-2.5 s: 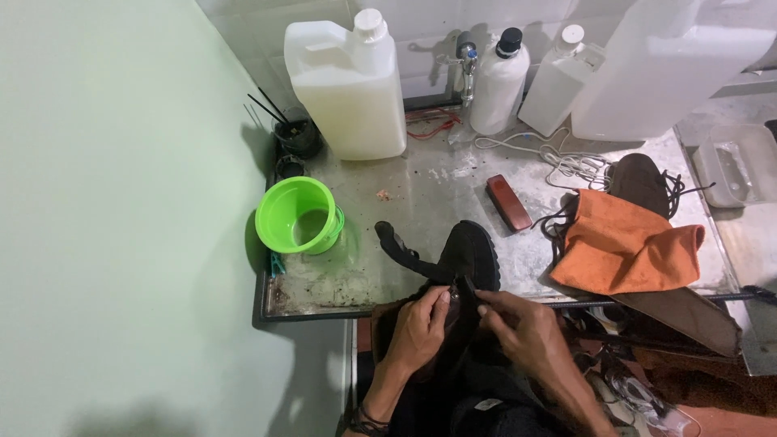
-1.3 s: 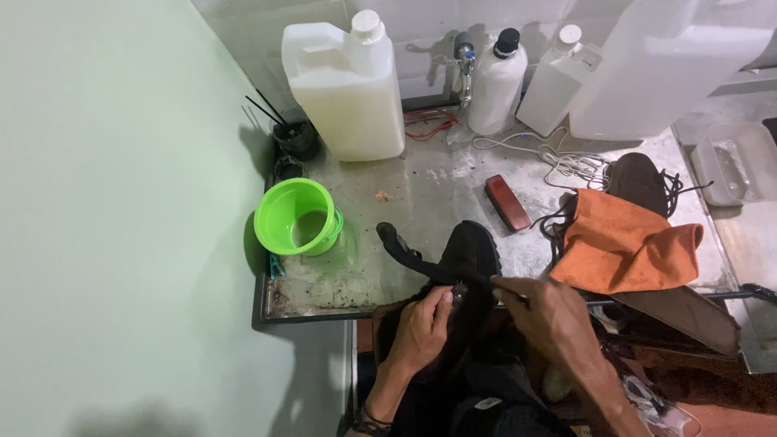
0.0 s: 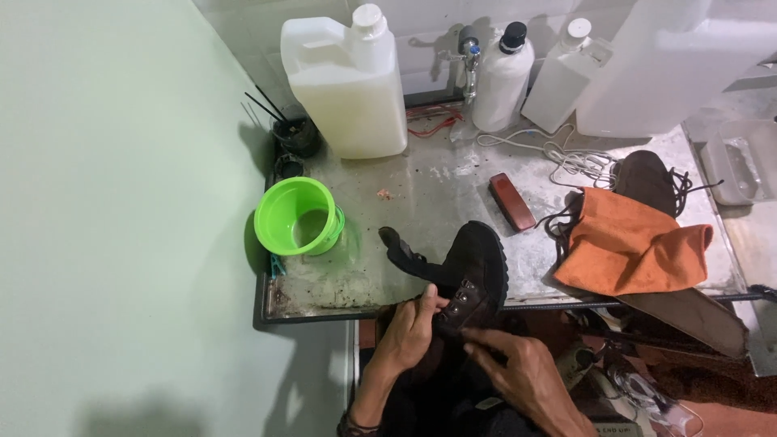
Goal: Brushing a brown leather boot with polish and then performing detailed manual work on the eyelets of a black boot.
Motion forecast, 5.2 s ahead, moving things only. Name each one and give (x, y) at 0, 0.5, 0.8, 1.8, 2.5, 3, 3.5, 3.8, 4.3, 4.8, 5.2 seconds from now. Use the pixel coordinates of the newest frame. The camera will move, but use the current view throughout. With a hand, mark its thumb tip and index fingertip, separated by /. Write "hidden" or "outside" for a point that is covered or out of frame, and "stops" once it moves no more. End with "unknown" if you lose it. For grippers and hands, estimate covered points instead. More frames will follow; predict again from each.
left hand: (429, 287)/(452, 303) (436, 325)/(432, 319) (439, 348)/(446, 321) (437, 343)/(441, 330) (433, 340)/(438, 329) (433, 339)/(438, 328) (435, 339)/(439, 329) (433, 337)/(437, 329) (437, 331)/(436, 327) (427, 321)/(436, 330) (437, 329)/(438, 331)
right hand: (470, 349)/(464, 331) (474, 349)/(474, 343) (467, 348)/(467, 351) (461, 346)/(463, 350) (461, 348)/(461, 352) (464, 345)/(464, 349) (463, 349)/(463, 351) (466, 346)/(466, 348) (471, 337)/(469, 342) stops

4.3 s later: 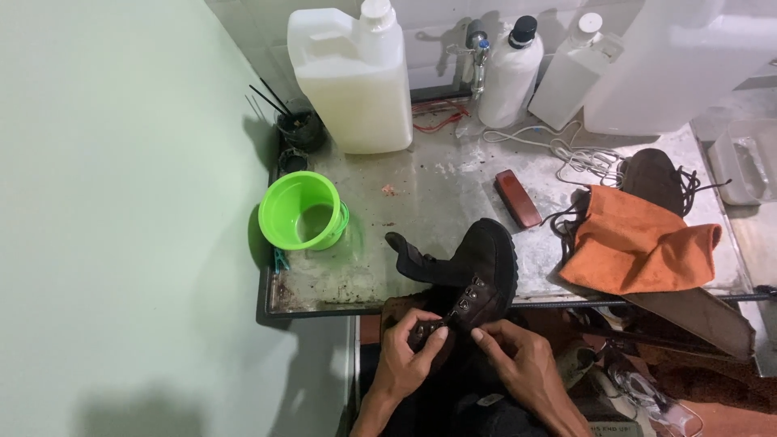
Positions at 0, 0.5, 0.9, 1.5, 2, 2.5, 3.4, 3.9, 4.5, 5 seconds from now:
left hand: (443, 330)/(442, 325) (433, 318)/(442, 328) (443, 328)/(444, 329) (438, 327)/(445, 333) (435, 323)/(441, 333) (436, 327)/(443, 335) (445, 324)/(455, 331) (453, 327)/(459, 339) (442, 320)/(448, 331) (444, 324)/(451, 329)
right hand: (477, 335)/(475, 340) (474, 337)/(472, 344) (475, 335)/(473, 340) (455, 344)/(445, 324) (454, 342)/(447, 324) (453, 342)/(454, 328) (461, 343)/(471, 340) (466, 339)/(472, 322) (474, 354)/(474, 350) (473, 346)/(469, 346)

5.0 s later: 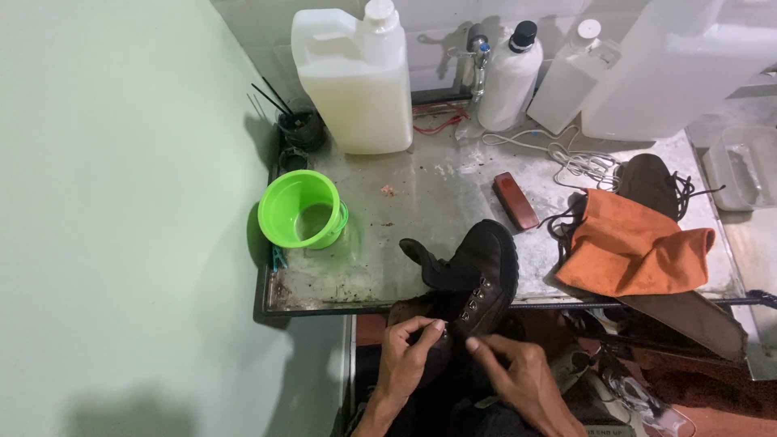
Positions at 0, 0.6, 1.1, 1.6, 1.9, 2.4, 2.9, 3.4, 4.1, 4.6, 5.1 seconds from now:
small black detailing brush: (467, 339) (467, 337) (465, 346) (465, 349) (470, 333) (460, 348) (459, 341) (455, 350) (457, 345) (448, 340) (446, 343)
left hand: (441, 323)/(449, 328) (440, 323)/(447, 330) (441, 323)/(448, 334) (440, 322)/(446, 335) (441, 323)/(447, 333) (438, 321)/(450, 330) (434, 316)/(444, 334) (433, 316)/(445, 329) (424, 318)/(439, 340) (422, 330)/(441, 334) (419, 329)/(444, 329)
right hand: (471, 345)/(466, 345) (472, 347)/(479, 354) (468, 349)/(477, 368) (464, 354)/(480, 378) (471, 344)/(491, 369) (460, 352)/(488, 376) (459, 350)/(489, 372) (456, 350)/(485, 374) (457, 347)/(490, 369) (449, 348)/(460, 363) (447, 351)/(477, 372)

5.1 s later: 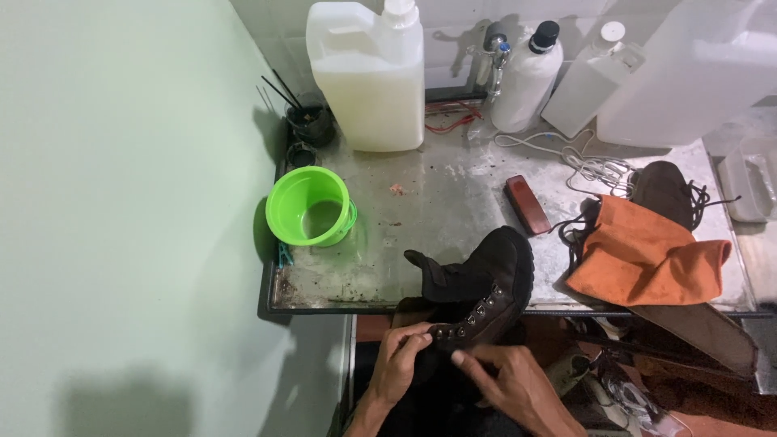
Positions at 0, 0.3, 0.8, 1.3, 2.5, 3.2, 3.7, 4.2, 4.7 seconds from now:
small black detailing brush: (455, 348) (455, 350) (460, 350) (463, 348) (467, 342) (457, 355) (454, 359) (466, 348) (463, 368)
left hand: (430, 334)/(454, 334) (431, 333)/(453, 338) (431, 330)/(452, 339) (428, 329)/(450, 334) (427, 325)/(444, 340) (432, 334)/(408, 357) (434, 335)/(412, 354) (435, 338)/(410, 359) (440, 343)/(421, 366)
right hand: (456, 357)/(487, 379) (457, 359)/(464, 371) (462, 357)/(471, 367) (464, 357)/(481, 375) (469, 347)/(480, 370) (457, 360)/(486, 385) (456, 364)/(482, 384) (473, 353)/(472, 359) (468, 373)/(485, 392)

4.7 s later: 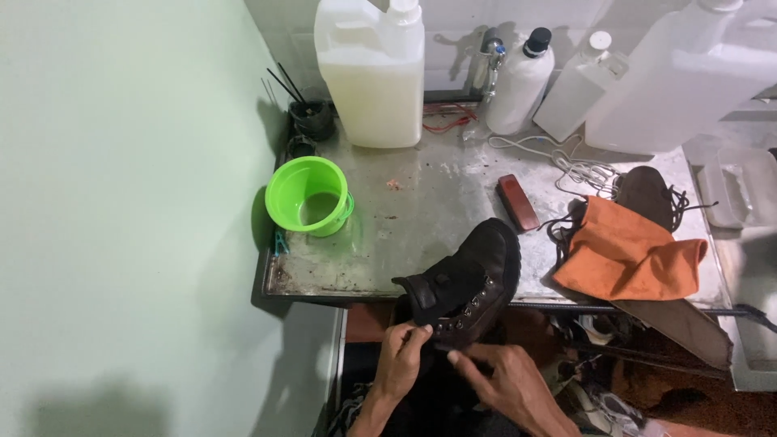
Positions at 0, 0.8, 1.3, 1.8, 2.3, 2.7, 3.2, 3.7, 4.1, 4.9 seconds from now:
small black detailing brush: (450, 348) (463, 329) (474, 321) (478, 326) (477, 343) (486, 333) (467, 345) (481, 352) (481, 344) (483, 340)
left hand: (430, 325)/(410, 347) (436, 323)/(425, 351) (452, 328)/(462, 322) (458, 326)/(463, 316) (452, 324)/(462, 315) (455, 325)/(464, 332) (452, 334)/(456, 343) (453, 331)/(461, 335) (453, 333)/(462, 332) (453, 330)/(460, 324)
right hand: (455, 353)/(471, 372) (470, 328)/(468, 362) (475, 332)/(473, 330) (479, 336)/(488, 356) (478, 348)/(492, 374) (485, 345)/(490, 357) (473, 353)/(486, 379) (480, 360)/(508, 387) (487, 350)/(522, 374) (486, 351)/(502, 364)

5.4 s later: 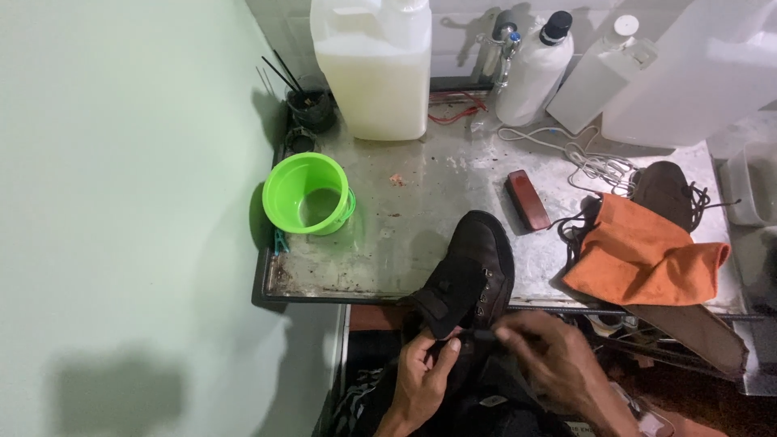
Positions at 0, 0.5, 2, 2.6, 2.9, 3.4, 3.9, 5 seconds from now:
left hand: (454, 343)/(463, 327) (461, 345)/(463, 329) (467, 342)/(468, 332) (466, 343)/(470, 336) (466, 345)/(473, 341) (468, 343)/(472, 347) (459, 342)/(463, 351) (451, 342)/(452, 351)
right hand: (503, 333)/(498, 333) (498, 320)/(496, 318) (493, 327)/(508, 325) (489, 327)/(495, 328) (486, 330)/(498, 329) (487, 323)/(496, 324) (494, 330)/(489, 355) (485, 340)/(489, 370)

